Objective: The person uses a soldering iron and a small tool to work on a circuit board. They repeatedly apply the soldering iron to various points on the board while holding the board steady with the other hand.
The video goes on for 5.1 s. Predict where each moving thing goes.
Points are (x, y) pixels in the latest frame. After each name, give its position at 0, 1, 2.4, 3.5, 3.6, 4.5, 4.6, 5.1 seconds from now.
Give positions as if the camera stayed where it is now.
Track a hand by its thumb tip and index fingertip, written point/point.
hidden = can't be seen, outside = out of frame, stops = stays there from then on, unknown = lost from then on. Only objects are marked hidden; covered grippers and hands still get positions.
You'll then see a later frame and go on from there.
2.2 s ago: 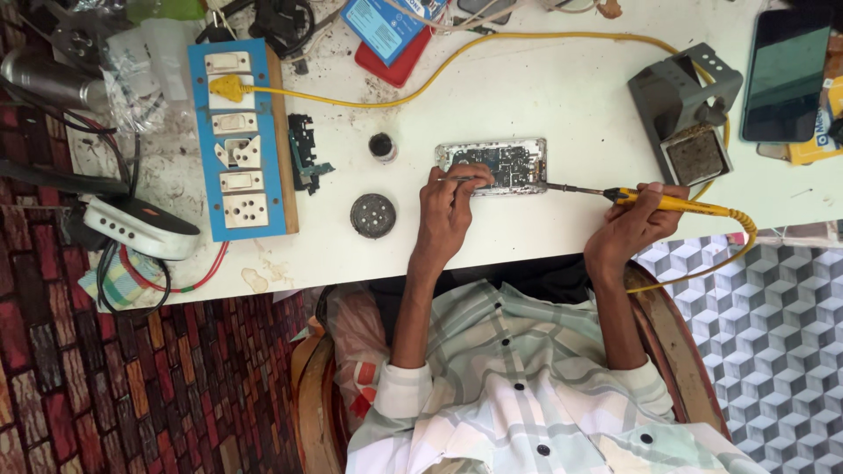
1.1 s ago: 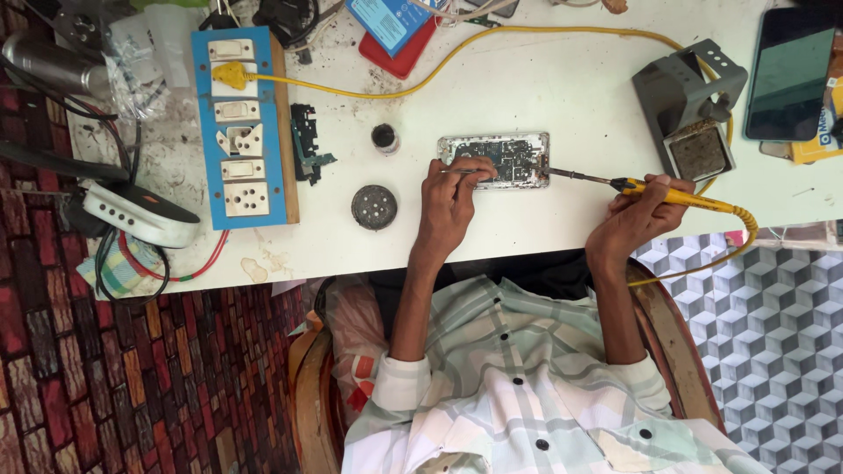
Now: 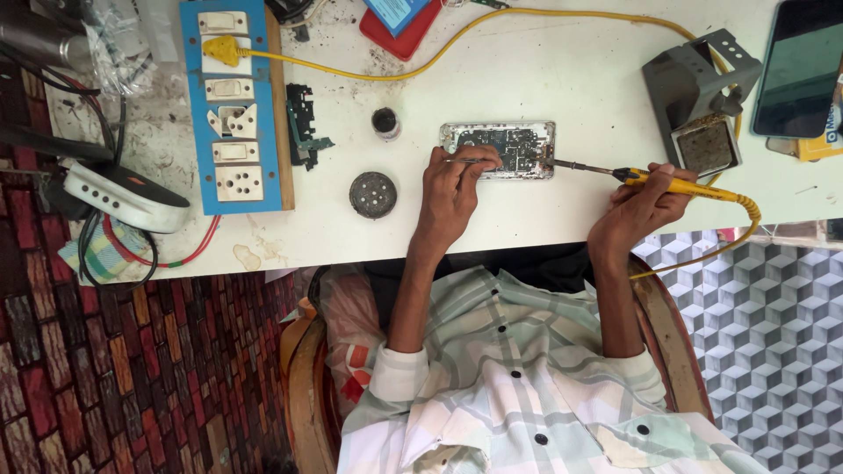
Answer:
right hand: (671, 169)/(658, 173) (673, 170)/(664, 170) (672, 169)/(662, 173) (674, 166)/(656, 174) (672, 166)/(656, 171) (683, 175)/(669, 173) (690, 173)/(667, 166) (676, 167)/(665, 182)

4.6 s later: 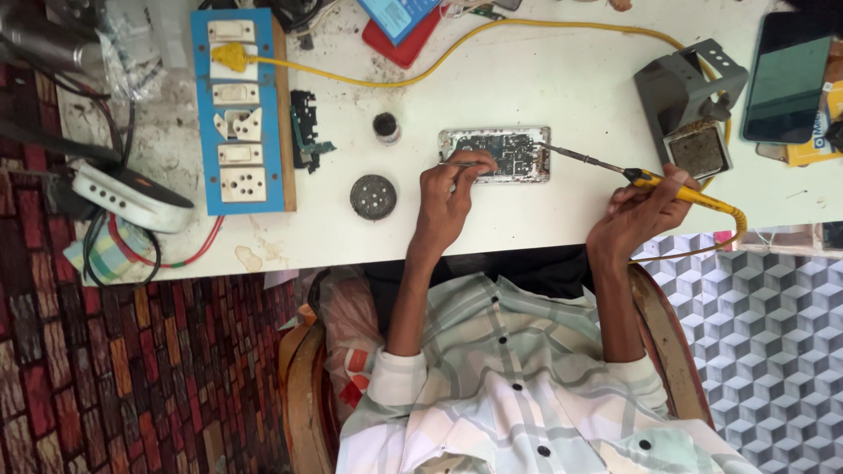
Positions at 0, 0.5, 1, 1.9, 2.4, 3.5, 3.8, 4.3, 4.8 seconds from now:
right hand: (682, 177)/(661, 172) (669, 172)/(659, 187) (662, 173)/(655, 193) (680, 173)/(662, 183) (675, 175)/(656, 183) (676, 172)/(659, 183) (681, 176)/(659, 187) (674, 174)/(656, 187) (671, 171)/(655, 183)

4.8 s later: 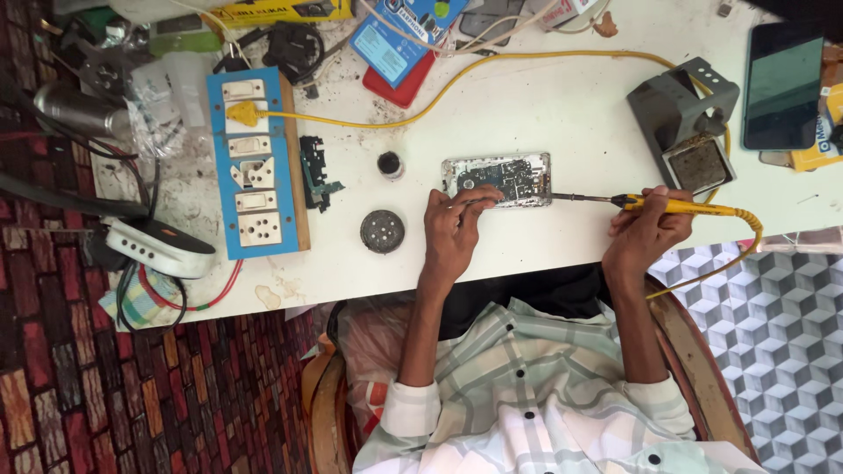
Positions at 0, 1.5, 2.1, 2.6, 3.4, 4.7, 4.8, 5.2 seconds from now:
thin metal tweezers: (466, 201) (463, 200) (462, 198) (460, 200) (458, 195) (441, 193) (442, 192) (458, 192)
left hand: (481, 200)/(494, 203) (477, 195)/(488, 202) (475, 197)/(488, 195) (474, 197)/(486, 201) (473, 194)/(479, 198) (451, 188)/(461, 191) (453, 191)/(461, 198) (471, 189)/(479, 198)

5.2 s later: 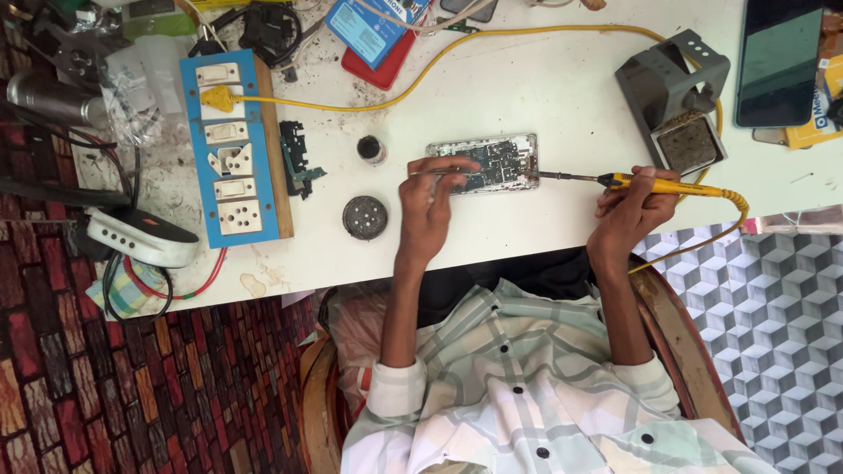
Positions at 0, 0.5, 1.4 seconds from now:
left hand: (456, 169)/(465, 178) (456, 154)/(468, 156) (472, 180)/(478, 177)

